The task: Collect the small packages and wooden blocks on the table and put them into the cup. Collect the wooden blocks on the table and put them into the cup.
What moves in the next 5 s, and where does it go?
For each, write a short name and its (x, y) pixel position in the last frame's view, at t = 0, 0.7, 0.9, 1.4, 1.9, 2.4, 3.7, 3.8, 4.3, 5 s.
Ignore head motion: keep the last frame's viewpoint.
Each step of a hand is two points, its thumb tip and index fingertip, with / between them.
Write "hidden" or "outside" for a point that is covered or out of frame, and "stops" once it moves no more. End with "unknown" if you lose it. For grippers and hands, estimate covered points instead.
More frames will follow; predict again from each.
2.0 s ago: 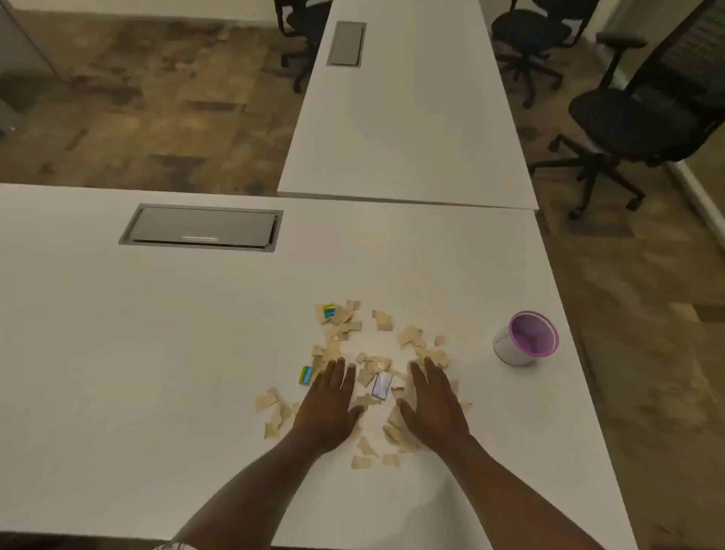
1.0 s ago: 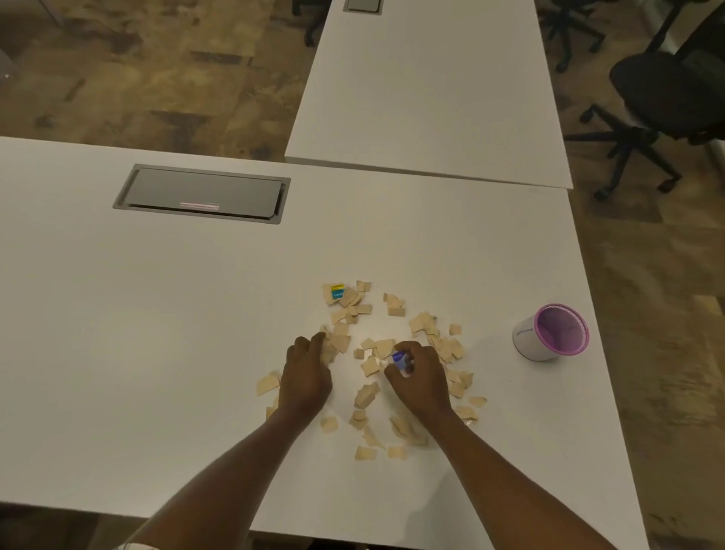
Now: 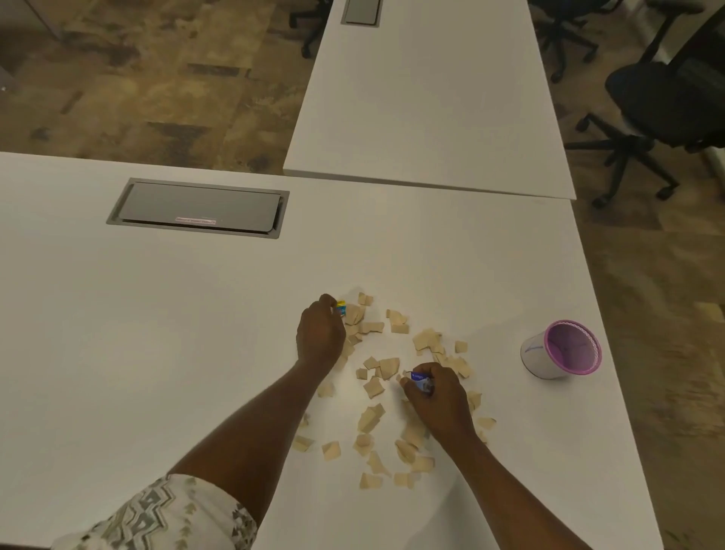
small blue and white package: (421, 381) (430, 381) (434, 375) (452, 382) (485, 379) (595, 349) (561, 356) stops
small teal and yellow package: (340, 307) (338, 311) (330, 315) (357, 336) hidden hidden (572, 361) stops
left hand: (329, 310)/(332, 307) (340, 309)/(330, 315) (334, 314)/(330, 327) (375, 332)/(369, 339) (418, 341)/(418, 349) (546, 317)/(545, 322) (489, 353)/(488, 348) (456, 376)/(454, 366) (388, 495)/(427, 437) (392, 444)/(402, 434)
right hand: (406, 382)/(415, 375) (414, 381)/(422, 371) (421, 373)/(428, 366) (447, 381)/(448, 375) (472, 384)/(477, 365) (576, 351)/(603, 334) (495, 398)/(500, 367) (471, 421)/(478, 381) (454, 455)/(436, 403) (455, 435)/(442, 422)

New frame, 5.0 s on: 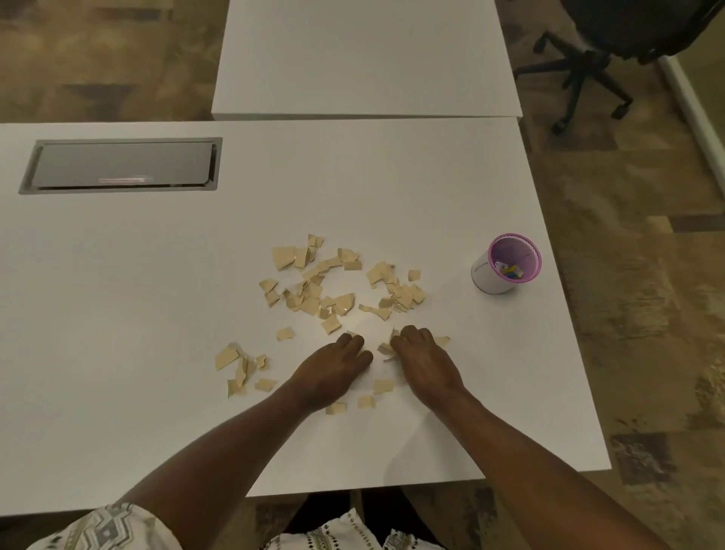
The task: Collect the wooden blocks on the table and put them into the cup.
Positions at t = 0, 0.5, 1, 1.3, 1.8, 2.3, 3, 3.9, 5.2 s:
handful of tan wooden pieces: (391, 344) (412, 328) (469, 291) (534, 256) (520, 253) (508, 268) stops
handful of tan wooden pieces: hidden (372, 346) (417, 294) (510, 256) (518, 244) (514, 264) hidden hidden hidden
left hand: (352, 372)/(360, 362) (361, 338)/(368, 338) (409, 294)/(414, 288) (488, 251)/(498, 247) (516, 248)/(510, 241) (507, 255)/(510, 246) (336, 391)/(305, 343) (318, 404)/(303, 356) (280, 348)/(294, 342)
right hand: (412, 355)/(399, 346) (420, 329)/(412, 323) (468, 294)/(464, 287) (530, 257)/(530, 254) (529, 249)/(531, 244) (530, 249)/(528, 243) (400, 370)/(432, 321) (332, 393)/(313, 348) (351, 330)/(352, 336)

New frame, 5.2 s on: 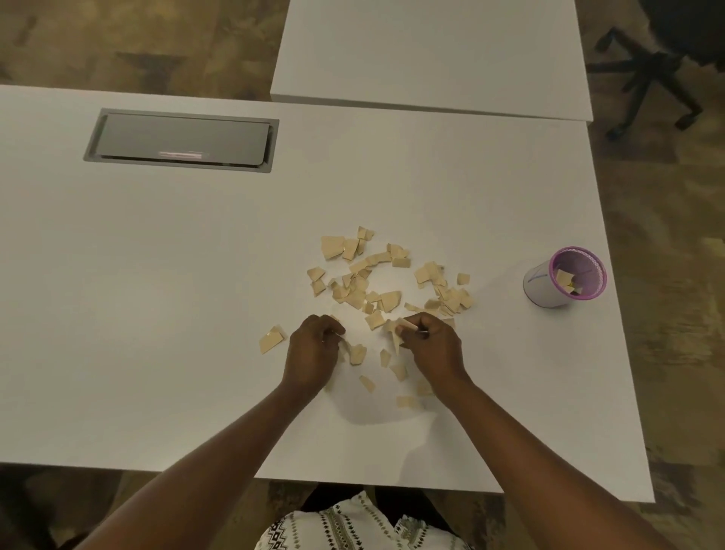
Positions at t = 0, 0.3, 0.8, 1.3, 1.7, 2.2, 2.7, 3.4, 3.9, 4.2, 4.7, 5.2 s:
handful of tan wooden pieces: (400, 331) (427, 315) (580, 274) (591, 265) (571, 274) stops
handful of tan wooden pieces: (343, 344) (384, 318) (547, 262) (574, 258) hidden hidden hidden hidden hidden hidden hidden hidden
handful of tan wooden pieces: hidden hidden hidden hidden hidden hidden hidden hidden hidden hidden (399, 327) (436, 312)
handful of tan wooden pieces: hidden hidden hidden hidden hidden hidden hidden hidden hidden hidden (365, 335) (378, 312)
left hand: (325, 338)/(341, 334) (364, 316)/(380, 309) (528, 255)/(543, 255) (562, 258)/(577, 256) (548, 264)/(566, 262) (407, 352)/(399, 327) (350, 388)/(330, 344) (321, 354)/(283, 319) (342, 370)/(357, 331) (330, 380)/(351, 349) (344, 358)/(350, 354) (368, 320)/(375, 323)
right hand: (400, 328)/(401, 335) (429, 311)/(429, 315) (594, 274)/(587, 277) (601, 268)/(595, 264) (589, 269)/(587, 263) (445, 368)/(464, 345) (399, 385)/(405, 352) (377, 345)/(404, 290) (379, 335)/(362, 308) (390, 333)/(378, 325) (396, 325)/(392, 324) (436, 302)/(435, 297)

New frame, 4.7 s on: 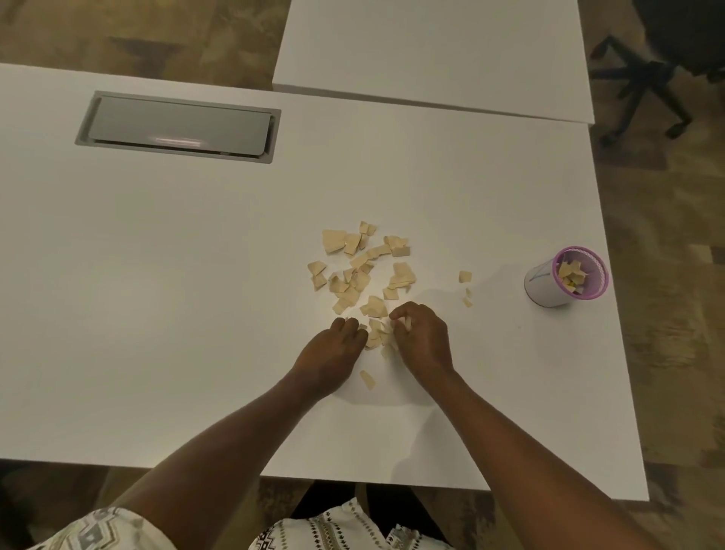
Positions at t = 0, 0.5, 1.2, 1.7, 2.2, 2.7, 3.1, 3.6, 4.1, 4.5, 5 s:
handful of tan wooden pieces: (401, 323) (440, 309) (594, 267) (588, 273) (576, 274) stops
handful of tan wooden pieces: (366, 331) (381, 308) (582, 262) (587, 268) hidden hidden hidden hidden hidden hidden hidden
left hand: (345, 354)/(351, 349) (371, 315)/(378, 318) (567, 260)/(567, 264) (577, 264)/(582, 262) (541, 272)/(539, 261) (367, 287)/(349, 248) (354, 281)/(340, 242) (351, 288)/(350, 242) (351, 328)/(360, 279) (345, 308)/(356, 281) (340, 287)/(360, 267)
right hand: (398, 321)/(394, 320) (440, 298)/(439, 294) (600, 262)/(599, 254) (614, 269)/(609, 254) (593, 265)/(595, 248) (454, 300)/(471, 271) (395, 285)/(396, 256) (374, 275)/(358, 240) (383, 305)/(369, 277) (387, 296)/(381, 291) (403, 291)/(394, 280)

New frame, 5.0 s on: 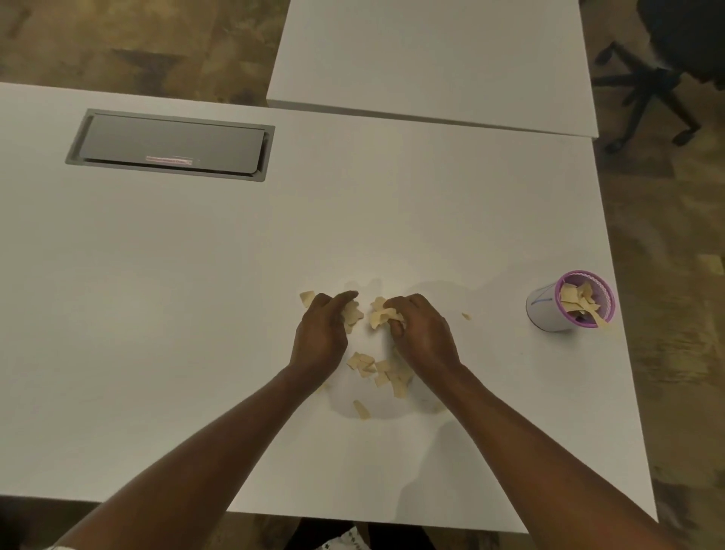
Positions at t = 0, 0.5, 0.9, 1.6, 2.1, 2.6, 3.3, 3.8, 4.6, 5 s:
handful of tan wooden pieces: (383, 314) (412, 312) (471, 307) (583, 290) (599, 298) (591, 294) (592, 306) (589, 288) (576, 292) (574, 296)
handful of tan wooden pieces: (351, 314) (362, 311) (416, 304) (592, 275) (596, 282) (603, 288) (593, 307) hidden hidden hidden
left hand: (332, 313)/(353, 291) (355, 319)/(360, 294) (408, 308)/(412, 282) (591, 280)/(598, 258) (590, 283)/(602, 254) (608, 281)/(589, 283) (603, 290)/(597, 288) (576, 293)/(568, 292) (576, 318)/(550, 308) (519, 288)/(536, 275)
right hand: (398, 317)/(388, 305) (416, 317)/(409, 312) (467, 314)/(467, 308) (596, 302)/(587, 287) (600, 306)/(605, 278) (612, 296)/(607, 273) (605, 297)/(607, 293) (586, 321)/(583, 295) (567, 334)/(563, 304) (630, 309)/(630, 304)

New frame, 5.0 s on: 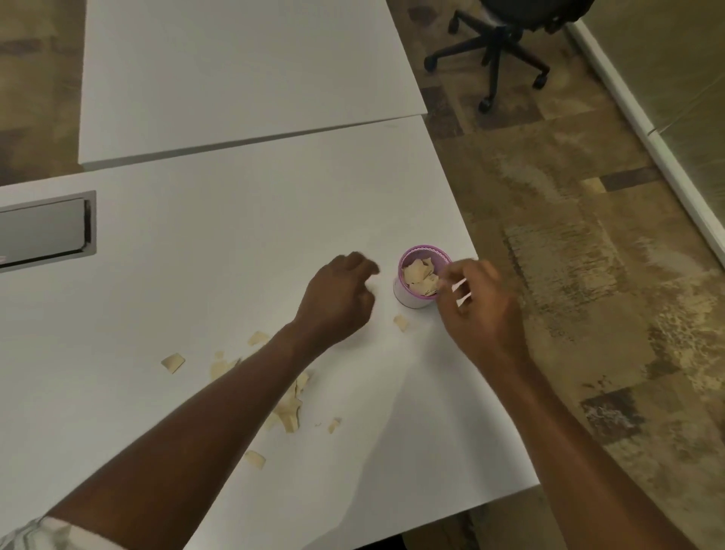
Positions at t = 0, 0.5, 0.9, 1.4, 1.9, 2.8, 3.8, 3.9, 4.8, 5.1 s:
handful of tan wooden pieces: hidden hidden hidden (291, 376) (276, 367) (296, 373) (430, 265) (431, 264) (422, 272) (420, 272)
handful of tan wooden pieces: hidden hidden hidden hidden (249, 372) (251, 382) (421, 261) (423, 260) hidden hidden
left hand: (358, 290)/(374, 272) (356, 334)/(367, 291) (312, 357)/(323, 334) (271, 383)/(249, 336) (263, 421)/(252, 369) (232, 388)/(248, 373) (409, 268)/(421, 256) (416, 265)/(424, 256) (428, 320)/(420, 283) (426, 317)/(420, 287)
right hand: (445, 284)/(445, 279) (378, 361)/(389, 319) (337, 411)/(339, 362) (314, 379)/(321, 322) (290, 395)/(266, 364) (300, 374)/(282, 373) (443, 266)/(426, 254) (445, 265)/(429, 250) (426, 322)/(421, 279) (428, 318)/(422, 292)

